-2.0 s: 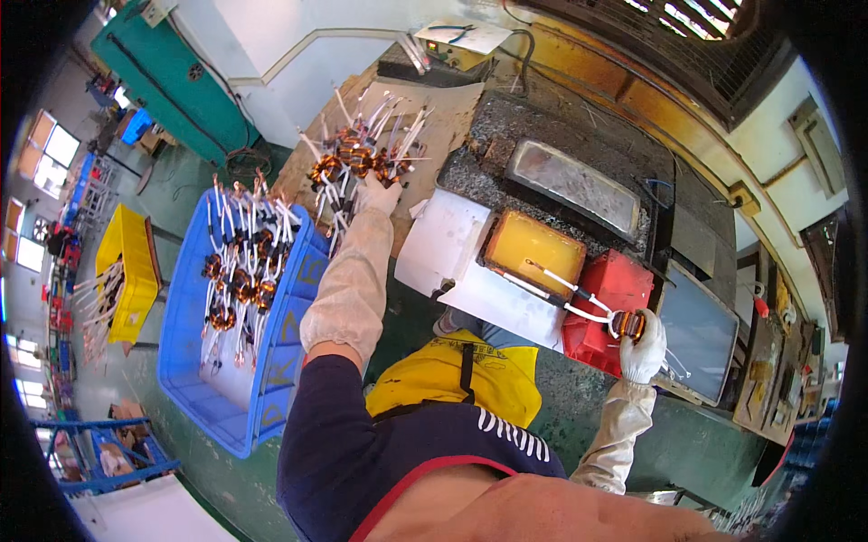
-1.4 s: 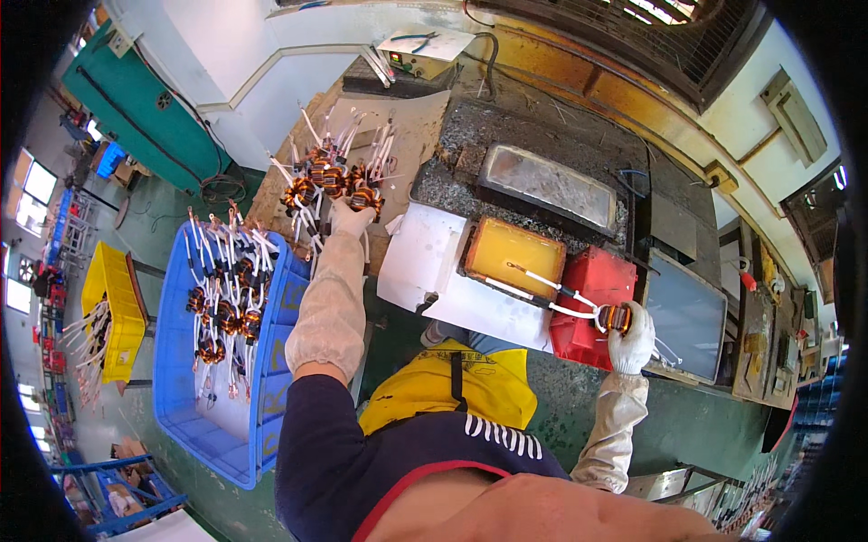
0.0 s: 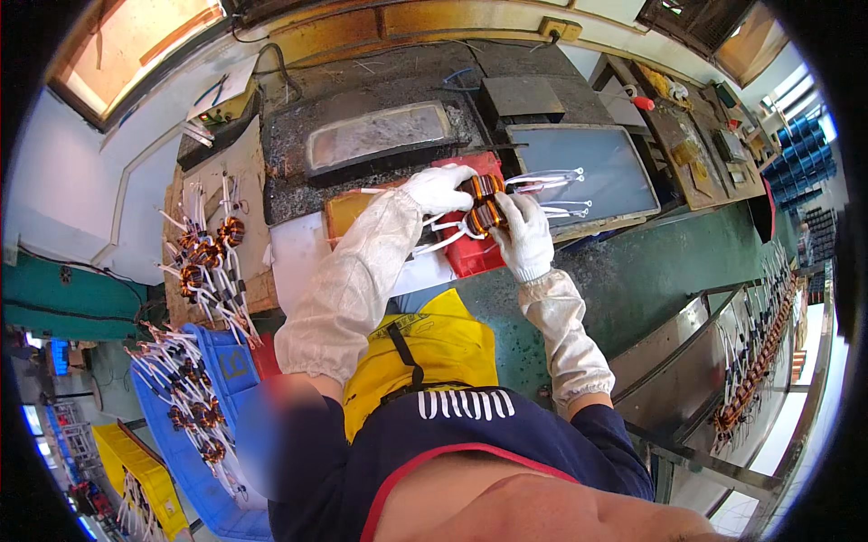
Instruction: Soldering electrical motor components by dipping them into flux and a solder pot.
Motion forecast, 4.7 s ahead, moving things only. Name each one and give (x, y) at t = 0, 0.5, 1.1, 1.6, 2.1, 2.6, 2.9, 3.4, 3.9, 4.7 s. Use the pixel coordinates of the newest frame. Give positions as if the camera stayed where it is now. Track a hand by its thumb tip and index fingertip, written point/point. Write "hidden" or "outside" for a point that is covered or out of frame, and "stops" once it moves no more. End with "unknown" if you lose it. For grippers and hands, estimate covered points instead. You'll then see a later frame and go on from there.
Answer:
left hand: (469, 206)/(472, 177) (469, 214)/(470, 176) (453, 208)/(450, 184) (434, 247)/(437, 229) (384, 253)/(388, 244) (448, 226)/(439, 191) (434, 245)/(392, 179) (432, 257)/(393, 199) (373, 204)/(400, 211) (450, 206)/(442, 185)
right hand: (496, 232)/(500, 196) (496, 215)/(482, 165) stops

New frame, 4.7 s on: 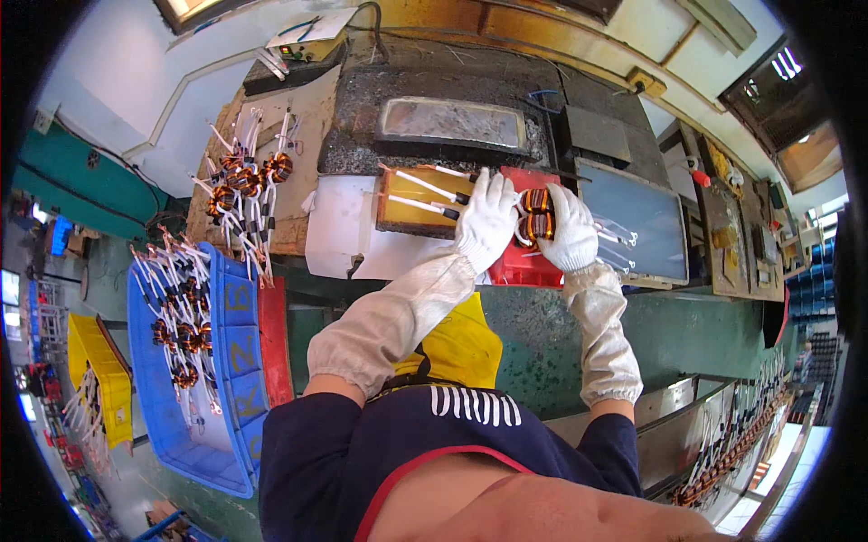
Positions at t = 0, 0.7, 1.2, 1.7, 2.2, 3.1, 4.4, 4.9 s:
copper coil with white leads: (538, 226) (538, 225) (535, 223) (534, 224) (539, 227) (524, 182) (517, 177) (515, 176)
copper coil with white leads: (537, 202) (537, 201) (534, 199) (534, 199) (536, 201) (532, 167) stops
left hand: (507, 213)/(506, 191) (510, 213)/(508, 199) (508, 217)/(505, 208) (507, 218)/(506, 209) (511, 210)/(509, 200) (519, 166)/(524, 149) stops
right hand: (546, 233)/(553, 184) (544, 230)/(555, 185) (542, 229)/(552, 183) (541, 230)/(551, 182) (543, 236)/(549, 182) (528, 193)/(542, 155) (524, 187)/(536, 159) (523, 186)/(536, 157)

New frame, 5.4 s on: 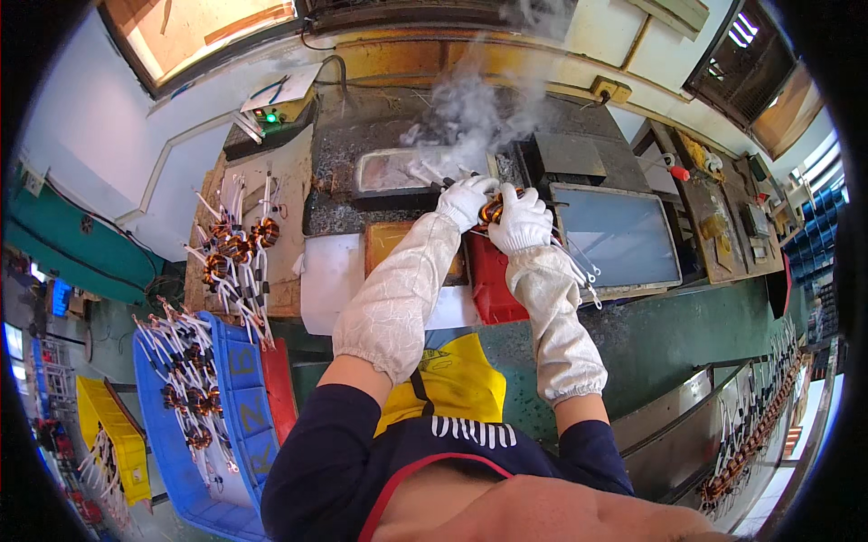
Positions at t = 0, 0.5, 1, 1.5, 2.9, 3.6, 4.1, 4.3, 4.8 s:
copper coil with white leads: (491, 213) (490, 213) (490, 212) (490, 212) (492, 212) (496, 220) (510, 250) (527, 270) (535, 283)
copper coil with white leads: (499, 201) (498, 200) (498, 199) (498, 200) (499, 199) (505, 205) (522, 234) (542, 252) (551, 268)
left hand: (493, 202)/(495, 185) (493, 201)/(494, 185) (494, 201)/(495, 185) (492, 201)/(495, 186) (494, 201)/(494, 185) (497, 206)/(499, 189) (510, 225)/(514, 210) (527, 239)/(537, 223) (518, 268)/(539, 253)
right hand: (498, 226)/(509, 192) (496, 223)/(506, 194) (496, 225)/(506, 189) (497, 224)/(507, 189) (498, 223)/(506, 190) (502, 231)/(512, 194) (511, 262)/(527, 225) (519, 279)/(550, 248) (520, 285)/(560, 264)

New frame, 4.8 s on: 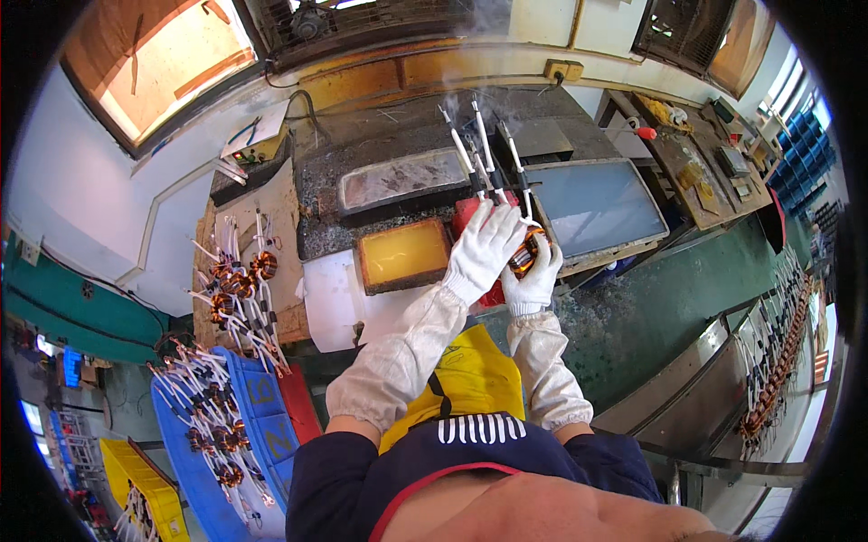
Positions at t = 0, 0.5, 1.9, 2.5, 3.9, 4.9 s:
left hand: (504, 247)/(519, 228) (517, 242)/(528, 224) (523, 272)/(501, 238) stops
right hand: (510, 264)/(542, 234) (506, 260)/(543, 234) (512, 265)/(542, 241) (511, 267)/(542, 242) (509, 265)/(541, 240) (538, 278)/(542, 245)

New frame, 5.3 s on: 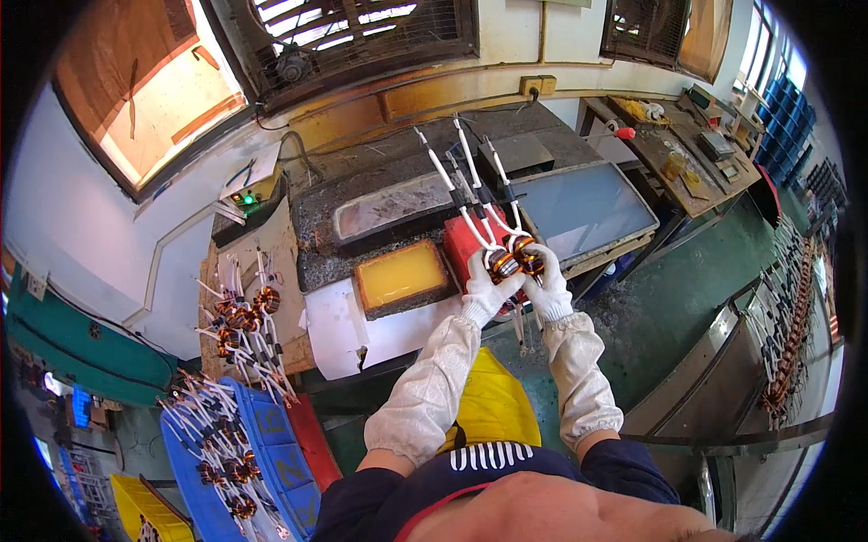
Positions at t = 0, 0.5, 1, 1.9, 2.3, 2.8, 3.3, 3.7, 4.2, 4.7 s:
copper coil with white leads: (526, 253) (525, 254) (537, 257) (627, 286) (678, 288) (765, 375) (771, 395) stops
right hand: (529, 280)/(531, 251) (528, 279)/(531, 251) (531, 273)/(542, 252) (624, 290)/(631, 275) (669, 294)/(668, 280) (756, 377)/(770, 368) (761, 404)/(768, 401) (776, 401)/(776, 422) (764, 407)/(780, 408) (749, 397)/(770, 394)

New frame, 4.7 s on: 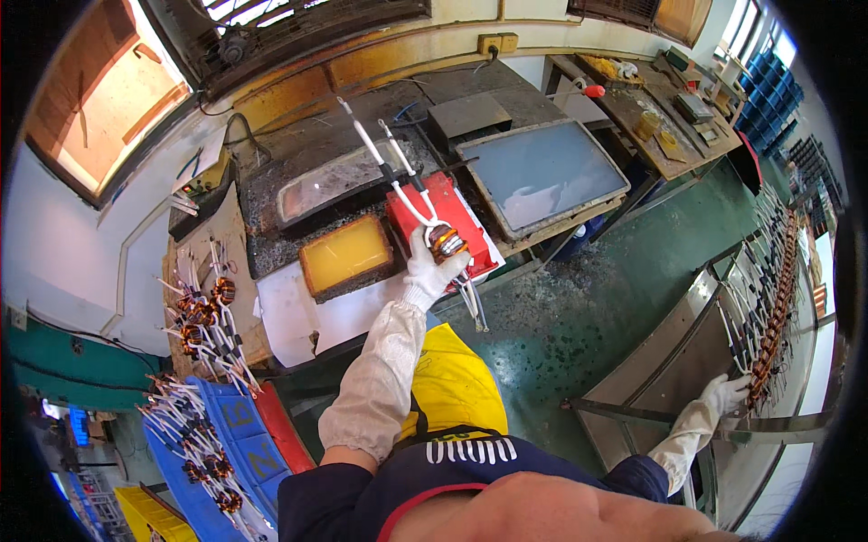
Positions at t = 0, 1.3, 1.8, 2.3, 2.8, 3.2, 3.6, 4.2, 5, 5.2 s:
copper coil with white leads: (446, 244) (564, 249) (621, 255) (731, 349) (743, 386) (748, 397) (744, 408) (744, 408) hidden hidden
left hand: (466, 256)/(433, 227) (455, 249)/(449, 234) (444, 243)/(443, 231) (435, 238)/(440, 229) (432, 237)/(438, 230) (430, 236)/(435, 228) (433, 239)/(436, 230) (431, 268)/(434, 262) (238, 347)/(225, 348) (226, 349)/(218, 356)
right hand: (729, 375)/(751, 375) (564, 263)/(573, 233) (623, 265)/(624, 242) (726, 346)/(736, 334) (743, 385)/(751, 379) (747, 388)/(754, 392) (726, 380)/(745, 391) (498, 360)/(498, 342) (405, 358)/(395, 359) (403, 356)/(393, 359)

